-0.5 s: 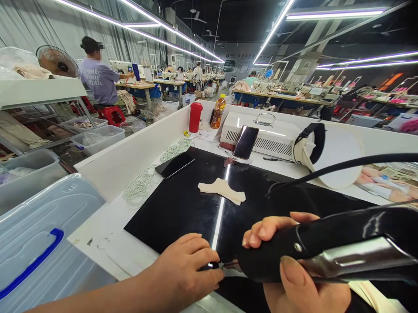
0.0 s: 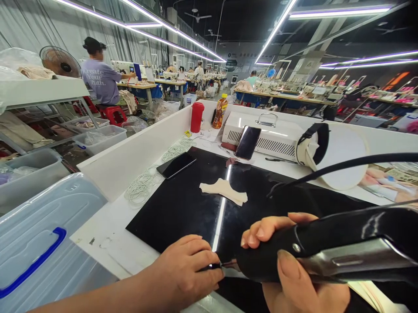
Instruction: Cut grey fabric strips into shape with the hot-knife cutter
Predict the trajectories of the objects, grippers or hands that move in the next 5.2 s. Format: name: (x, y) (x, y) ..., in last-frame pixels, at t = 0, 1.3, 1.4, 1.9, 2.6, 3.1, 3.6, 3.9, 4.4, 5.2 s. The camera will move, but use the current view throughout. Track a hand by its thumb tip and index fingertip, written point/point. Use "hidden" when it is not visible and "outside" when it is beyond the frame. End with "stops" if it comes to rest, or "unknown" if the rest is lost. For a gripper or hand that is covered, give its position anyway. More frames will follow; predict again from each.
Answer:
black hot-knife cutter: (333, 247) (399, 240) (394, 237) (368, 232) (365, 246) (357, 255) (359, 251) (409, 257) (415, 257) (385, 263)
grey fabric piece: (231, 272) (251, 264) (252, 264) (248, 263) (246, 266) (238, 266) (240, 267) (250, 260) (236, 250) (235, 261)
left hand: (222, 282)/(227, 275) (240, 269)/(257, 250) (241, 276)/(259, 253) (234, 289)/(260, 251) (232, 293)/(260, 256) (227, 292)/(263, 252) (229, 297)/(261, 253) (230, 279)/(232, 260) (224, 218)/(229, 224) (231, 308)/(255, 264)
right hand: (279, 243)/(289, 219) (331, 221)/(354, 209) (328, 220)/(349, 209) (307, 222)/(323, 207) (304, 234)/(316, 216) (307, 252)/(310, 221) (311, 246)/(315, 220) (351, 241)/(361, 220) (346, 241)/(357, 223) (322, 250)/(332, 226)

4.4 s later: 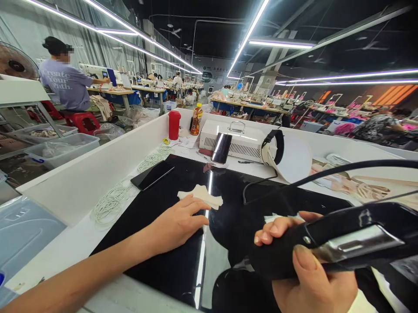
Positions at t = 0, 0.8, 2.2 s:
black hot-knife cutter: (336, 242) (320, 251) (308, 277)
grey fabric piece: (215, 258) (215, 270) (213, 271)
left hand: (203, 227)/(208, 232) outside/(233, 269) outside/(233, 270)
right hand: (293, 236)/(301, 218) (278, 248)/(285, 223) (285, 275)/(286, 237)

